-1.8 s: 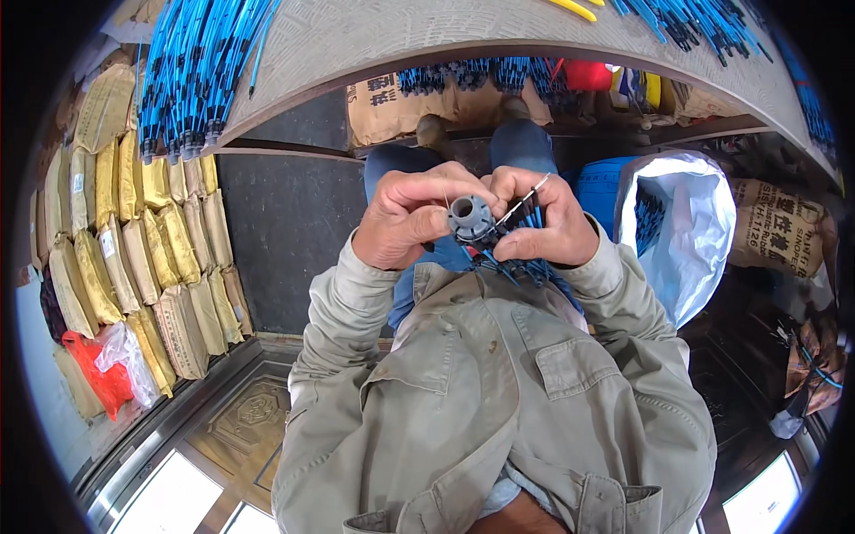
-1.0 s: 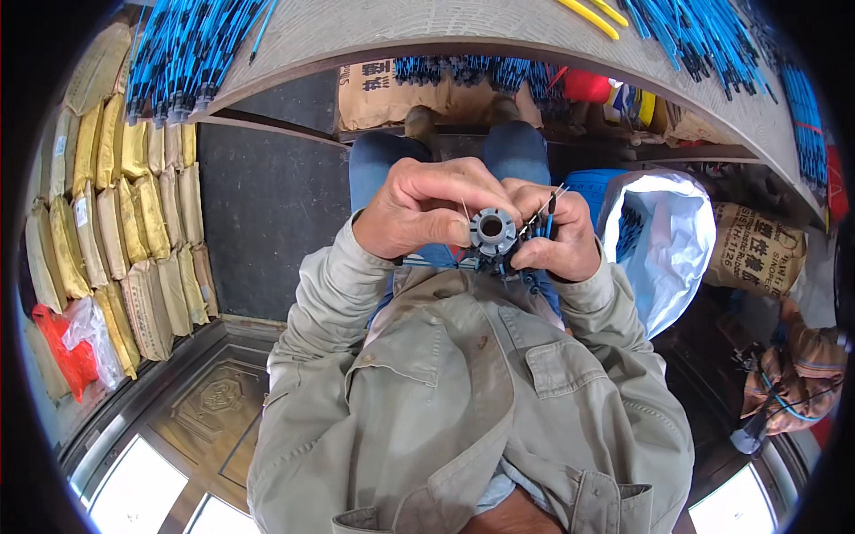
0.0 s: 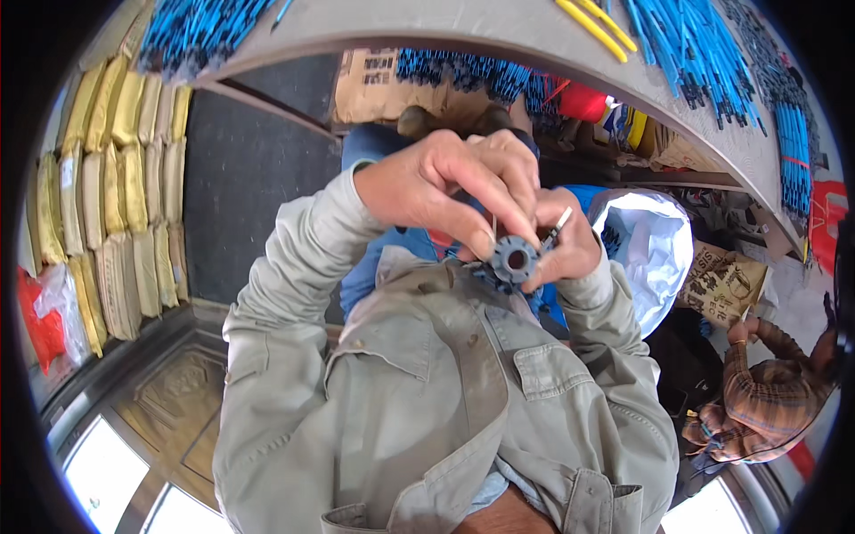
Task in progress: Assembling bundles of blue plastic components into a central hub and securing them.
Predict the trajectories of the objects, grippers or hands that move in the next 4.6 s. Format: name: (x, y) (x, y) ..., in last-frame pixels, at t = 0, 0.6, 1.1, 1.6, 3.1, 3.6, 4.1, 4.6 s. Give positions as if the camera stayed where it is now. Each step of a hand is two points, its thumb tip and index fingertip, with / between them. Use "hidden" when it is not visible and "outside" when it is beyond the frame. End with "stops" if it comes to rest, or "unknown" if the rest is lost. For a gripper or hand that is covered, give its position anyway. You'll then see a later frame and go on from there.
blue rib bundle with grey hub: (514, 267) (512, 187) (491, 181) (487, 186) (460, 186) (460, 188) stops
left hand: (470, 265)/(520, 230) (489, 185)/(492, 133) (466, 169)/(465, 125) (476, 185)/(476, 135) (434, 170)/(428, 134) (429, 172)/(426, 136) (447, 188)/(443, 145) (450, 187)/(449, 150)
right hand: (516, 289)/(520, 257) (485, 192)/(507, 188) (481, 190)/(493, 169) (483, 197)/(490, 167) (457, 215)/(475, 169) (471, 199)/(471, 167) (468, 200)/(467, 175) (473, 194)/(477, 168)

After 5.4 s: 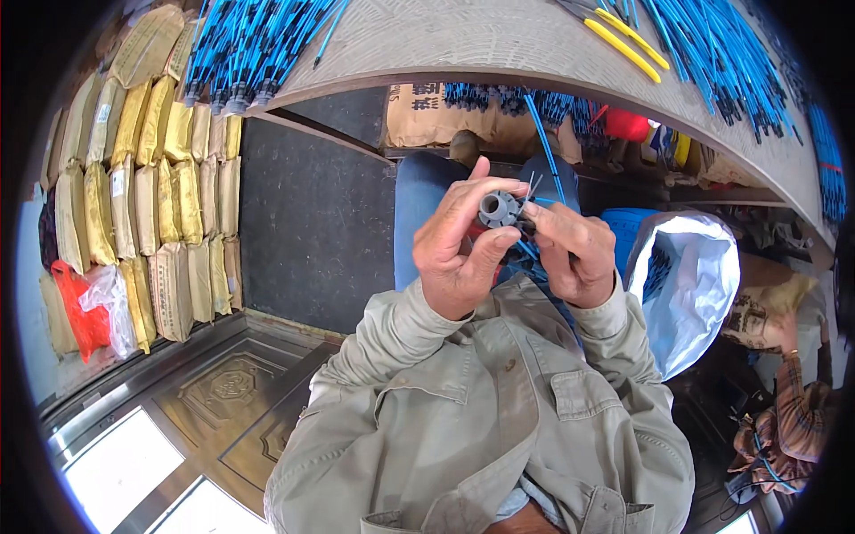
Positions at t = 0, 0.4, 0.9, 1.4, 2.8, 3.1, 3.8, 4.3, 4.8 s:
blue rib bundle with grey hub: (518, 234) (521, 231) (523, 235) (539, 231) (503, 231) (503, 235) (496, 253) (521, 259) (359, 253)
left hand: (521, 232)/(516, 194) (516, 235)/(523, 189) (533, 248)/(523, 204) (542, 237)/(535, 206) unknown
right hand: (535, 239)/(518, 216) (534, 246)/(525, 231) (538, 250)/(533, 235) (551, 236)/(563, 225) (520, 242)/(518, 220) (522, 235)/(514, 217) (526, 260)/(520, 250) (541, 259)/(546, 253) (540, 528)/(549, 521)

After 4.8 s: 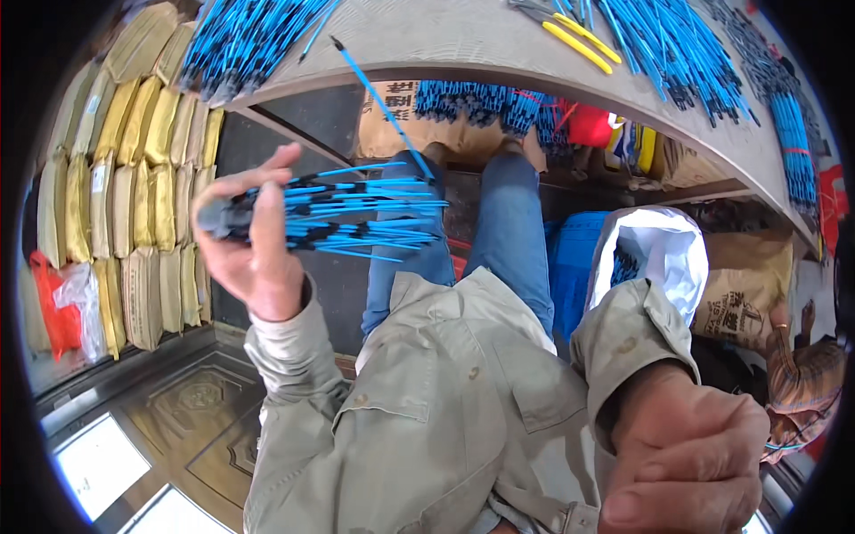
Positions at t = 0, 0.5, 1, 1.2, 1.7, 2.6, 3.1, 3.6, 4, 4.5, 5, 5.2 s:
blue rib bundle with grey hub: (327, 216) (335, 263) (326, 258) (330, 233) (345, 185) (336, 219) (336, 205) (334, 227) (345, 260) (334, 236) (338, 228) (344, 221)
yellow-handled pliers: (565, 29) (565, 29) (565, 29) (565, 29) (562, 33) (432, 143) (435, 141) (431, 197) (439, 260) (430, 247) (423, 231) (449, 214)
left hand: (285, 192)/(258, 184) (325, 265)/(289, 262) (340, 250)/(313, 243) (359, 225)/(335, 213) (351, 182)/(334, 164) (363, 219)/(337, 200) (368, 208)/(339, 181) (368, 232)/(348, 198) (400, 303)/(392, 231) (385, 297)/(389, 215) (388, 287)/(387, 208) (406, 271)/(390, 194)
right hand: (531, 460)/(540, 454) (473, 175)/(446, 157) (411, 221)/(374, 200) (465, 169)/(449, 154) (559, 47)/(580, 48) (438, 108)/(407, 97) (430, 110)/(408, 95) (476, 199)/(476, 170) (483, 292)/(467, 281) (505, 294)/(455, 243) (499, 280)/(453, 237) (503, 228)/(473, 191)

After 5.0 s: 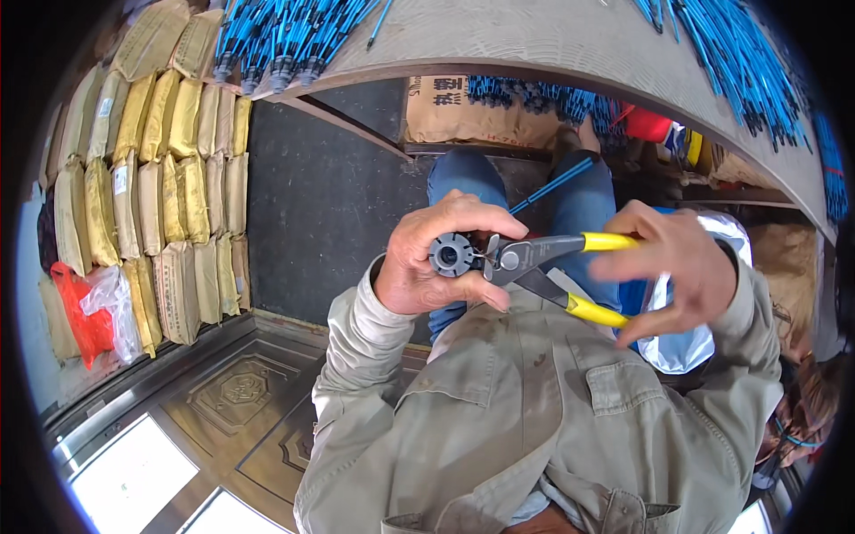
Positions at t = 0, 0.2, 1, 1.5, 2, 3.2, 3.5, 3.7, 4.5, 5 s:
blue rib bundle with grey hub: (454, 254) (464, 248) (466, 230) (437, 257) (466, 276) (450, 269) (451, 259) (446, 259) (429, 243) (466, 314)
yellow-handled pliers: (561, 271) (567, 241) (509, 298) (692, 207) (509, 191) (503, 190) (561, 248) (481, 176) (532, 215) (561, 314)
left hand: (510, 318)/(517, 239) (532, 305)/(523, 224) (484, 313)/(526, 225) (460, 335)/(462, 158) (531, 295)/(415, 219) (495, 261)/(479, 246) (496, 258)/(480, 242) (491, 253)/(477, 240) (474, 244)/(460, 226) (519, 339)/(513, 276)
right hand: (618, 317)/(582, 273) (611, 253)/(591, 217) (577, 322)/(564, 358) (680, 210)/(648, 214) (482, 222)/(469, 222) (491, 256)/(478, 233) (496, 270)/(496, 262) (512, 241)/(502, 226) (540, 168)/(544, 164) (593, 324)/(571, 292)

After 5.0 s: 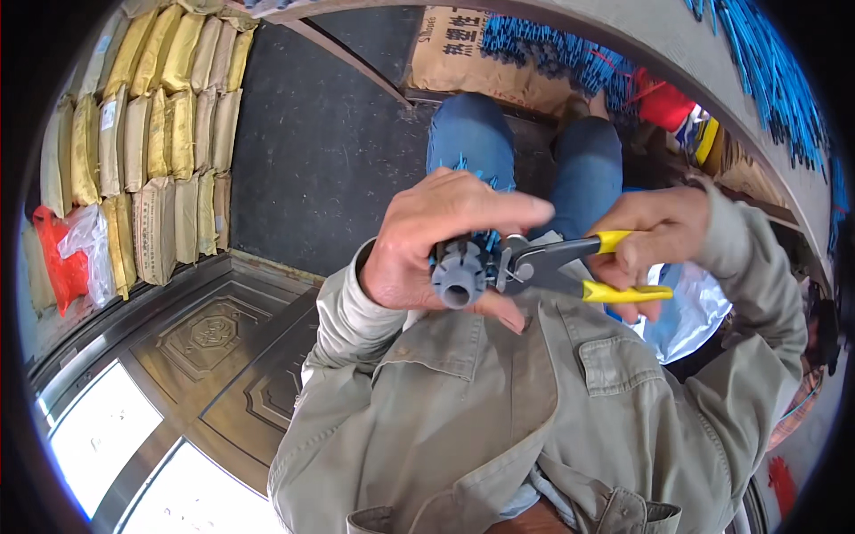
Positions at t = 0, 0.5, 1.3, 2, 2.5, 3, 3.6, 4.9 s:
blue rib bundle with grey hub: (465, 254) (461, 248) (450, 213) (459, 170) (461, 177) (447, 154) (482, 174) (450, 207)
yellow-handled pliers: (581, 264) (585, 281) (566, 226) (562, 174) (592, 178) (513, 182) (632, 183) (692, 34)
left hand: (521, 293)/(527, 215) (510, 312)/(535, 230) (505, 278)/(516, 194) (525, 220)/(512, 149) (506, 234)/(496, 160) (503, 212)/(483, 142) (515, 230)/(522, 150) (405, 153)/(429, 149)
right hand: (601, 290)/(580, 252) (630, 321)/(596, 277) (623, 269)/(607, 219) (587, 183)/(604, 168) (615, 240)/(627, 201) (535, 208)/(539, 188) (672, 217)/(672, 188) (474, 236)/(454, 206)

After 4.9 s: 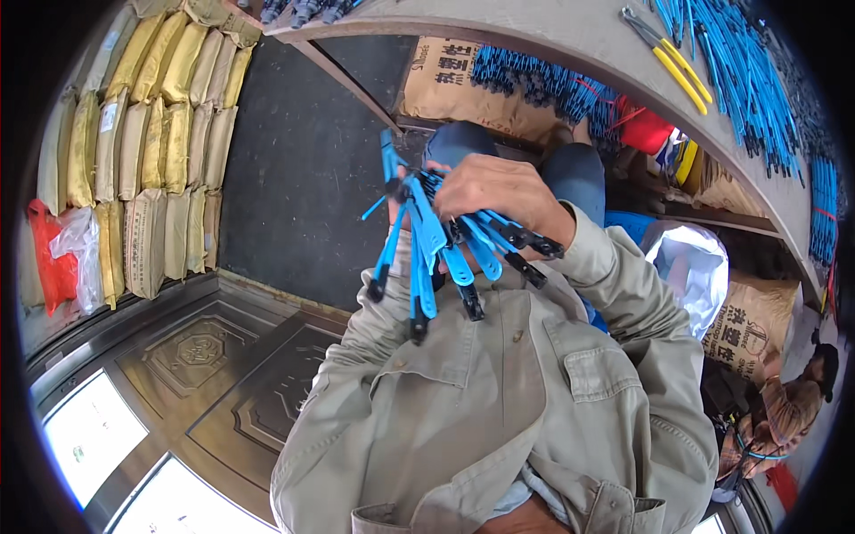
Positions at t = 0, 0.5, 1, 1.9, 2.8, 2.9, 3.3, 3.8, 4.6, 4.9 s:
blue rib bundle with grey hub: (441, 227) (477, 209) (474, 236) (483, 262) (469, 193) (475, 189) (477, 181) (489, 218) (507, 268) (512, 272)
grey plastic runner tube: hidden hidden hidden hidden hidden hidden hidden (531, 41) (515, 249) (514, 258)
left hand: (395, 177)/(418, 173) (459, 191)/(463, 172) (463, 233)/(472, 238) (480, 291)/(479, 276) (458, 213)/(472, 175) (467, 209)/(485, 172) (463, 201)/(482, 165) (473, 236)/(498, 203) (502, 273)/(512, 241) (502, 276)/(510, 243)
right hand: (467, 250)/(450, 221) (492, 223)/(488, 191) (474, 250)/(493, 216) (494, 271)/(512, 244) (578, 32)/(553, 11) outside outside (531, 41)/outside (520, 266)/(516, 196) (523, 263)/(522, 219)

